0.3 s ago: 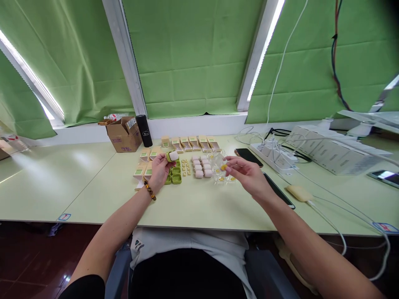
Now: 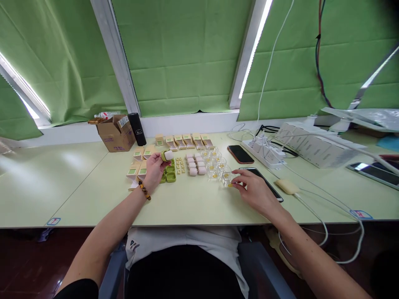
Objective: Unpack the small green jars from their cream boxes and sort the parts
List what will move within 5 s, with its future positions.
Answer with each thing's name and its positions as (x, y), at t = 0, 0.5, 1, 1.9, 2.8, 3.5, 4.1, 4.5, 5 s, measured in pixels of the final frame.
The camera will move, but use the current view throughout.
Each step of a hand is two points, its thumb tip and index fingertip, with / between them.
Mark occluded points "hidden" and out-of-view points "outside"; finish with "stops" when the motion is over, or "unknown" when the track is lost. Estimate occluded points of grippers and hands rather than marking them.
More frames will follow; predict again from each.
small green and white jar: (167, 155) (167, 156) (173, 158) (182, 157) (182, 161) (182, 165) (182, 160) (182, 157) (182, 162)
left hand: (166, 154)/(163, 156) (167, 154)/(164, 156) (173, 158)/(170, 159) (180, 165)/(183, 154) (181, 166)/(185, 160) (182, 168)/(185, 162) (181, 167)/(182, 153) (180, 163)/(180, 153) (179, 163)/(181, 156)
right hand: (235, 182)/(232, 186) (239, 181)/(232, 177) (175, 167)/(177, 152) (185, 162)/(185, 149) (182, 163)/(179, 153) (183, 164)/(178, 160) (185, 162)/(183, 155) (184, 162)/(182, 152) (184, 165)/(179, 157)

